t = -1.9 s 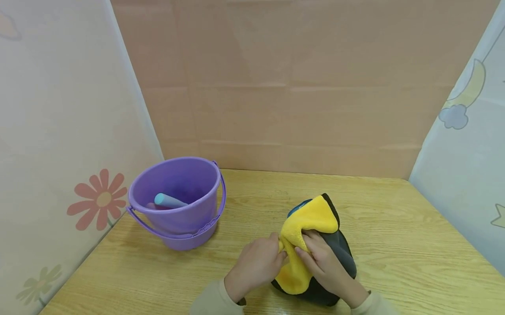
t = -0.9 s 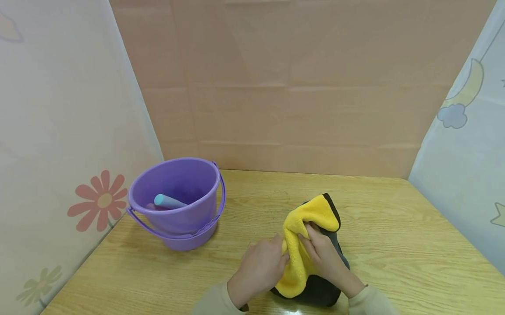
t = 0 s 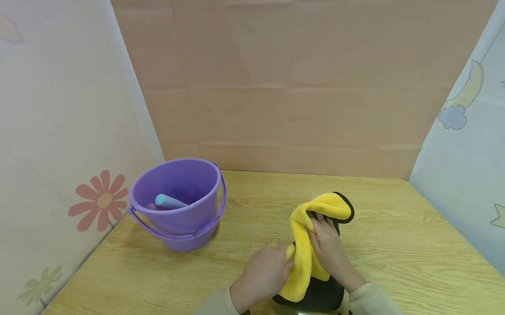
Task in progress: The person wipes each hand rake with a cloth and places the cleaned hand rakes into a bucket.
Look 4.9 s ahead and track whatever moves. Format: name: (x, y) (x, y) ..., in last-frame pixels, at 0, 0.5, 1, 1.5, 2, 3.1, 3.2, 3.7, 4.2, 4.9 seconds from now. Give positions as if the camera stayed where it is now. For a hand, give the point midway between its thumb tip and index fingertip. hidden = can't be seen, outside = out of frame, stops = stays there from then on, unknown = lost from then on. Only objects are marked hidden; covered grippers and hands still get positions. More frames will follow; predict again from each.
yellow and dark gray cloth: (309, 250) (312, 253) (319, 257) (324, 258) (328, 258) (310, 256) (309, 258) (307, 262) (308, 263) (312, 263)
left hand: (294, 268) (295, 270) (295, 276) (295, 276) (296, 275) (293, 268) (293, 268) (294, 270) (296, 268) (295, 279)
right hand: (311, 224) (321, 218) (332, 223) (339, 222) (347, 219) (320, 229) (310, 233) (297, 236) (301, 229) (310, 224)

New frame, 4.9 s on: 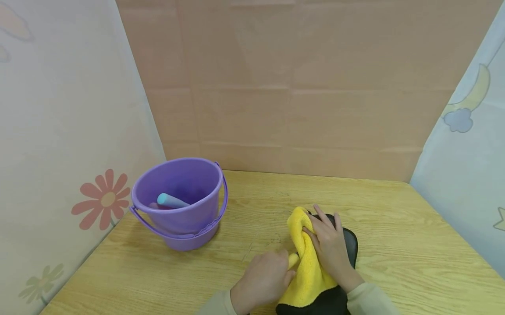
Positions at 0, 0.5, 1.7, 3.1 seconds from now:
yellow and dark gray cloth: (312, 264) (314, 264) (319, 265) (327, 259)
blue hand rake with yellow handle: (297, 257) (300, 257) (301, 261) (285, 241)
left hand: (295, 279) (295, 281) (295, 286) (279, 268)
right hand: (310, 225) (315, 222) (327, 231) (349, 223)

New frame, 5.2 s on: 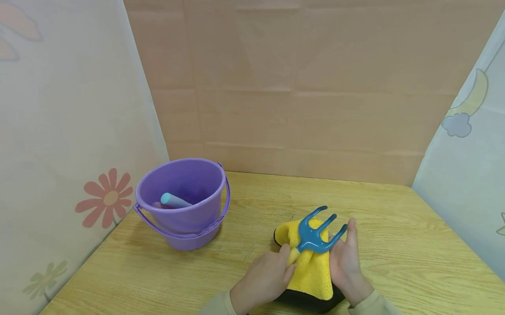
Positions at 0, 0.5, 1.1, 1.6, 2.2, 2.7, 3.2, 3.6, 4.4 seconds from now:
yellow and dark gray cloth: (311, 267) (315, 265) (320, 263) (322, 263) (315, 262) (307, 269) (306, 271) (308, 267) (318, 267)
left hand: (297, 269) (293, 273) (288, 274) (289, 275) (289, 266) (292, 264) (293, 265) (293, 270) (290, 279)
right hand: (339, 223) (338, 222) (339, 224) (341, 222) (335, 224) (318, 233) (319, 234) (328, 230) (344, 224)

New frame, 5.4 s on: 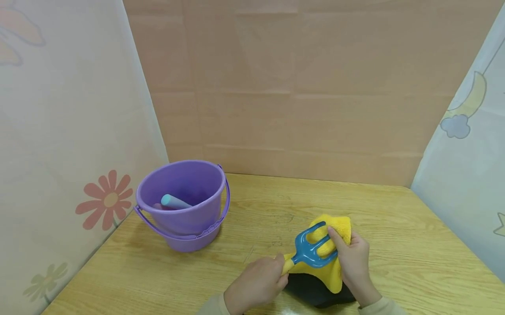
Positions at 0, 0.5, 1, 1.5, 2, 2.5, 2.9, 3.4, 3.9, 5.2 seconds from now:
yellow and dark gray cloth: (323, 266) (323, 266) (322, 265) (316, 265) (309, 267) (305, 273) (303, 273) (303, 272) (304, 270) (310, 266)
blue hand rake with yellow handle: (297, 257) (297, 256) (298, 252) (298, 248) (299, 244) (299, 242) (300, 243) (300, 244) (299, 245) (294, 252)
left hand: (289, 280) (288, 279) (288, 277) (290, 272) (293, 268) (295, 265) (295, 265) (295, 267) (295, 268) (289, 275)
right hand: (334, 229) (337, 229) (347, 229) (341, 227) (331, 229) (321, 233) (323, 230) (326, 228) (327, 227) (336, 224)

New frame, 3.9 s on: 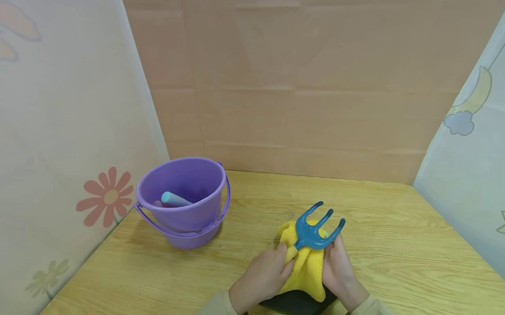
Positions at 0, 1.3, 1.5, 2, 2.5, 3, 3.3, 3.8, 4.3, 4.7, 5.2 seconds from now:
yellow and dark gray cloth: (304, 269) (310, 265) (312, 264) (312, 260) (308, 259) stops
blue hand rake with yellow handle: (300, 244) (294, 250) (292, 250) (290, 245) (281, 238) (273, 232) (269, 230) (260, 224) (252, 218) (244, 211) (223, 197)
left hand: (295, 267) (289, 273) (285, 274) (283, 269) (276, 261) (269, 257) (264, 254) (256, 247) (251, 235) (242, 227) (225, 216)
right hand: (328, 225) (337, 223) (337, 223) (343, 221) (342, 224) (340, 226) stops

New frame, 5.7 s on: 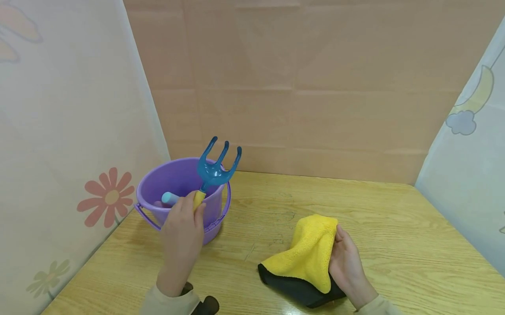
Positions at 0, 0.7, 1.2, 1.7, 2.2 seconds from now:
blue hand rake with yellow handle: (206, 186) (168, 182) (172, 191) (183, 194) (192, 198)
left hand: (201, 202) (158, 197) (158, 209) (170, 204) (183, 200)
right hand: (337, 229) (337, 229) (336, 230) (340, 235) (327, 236)

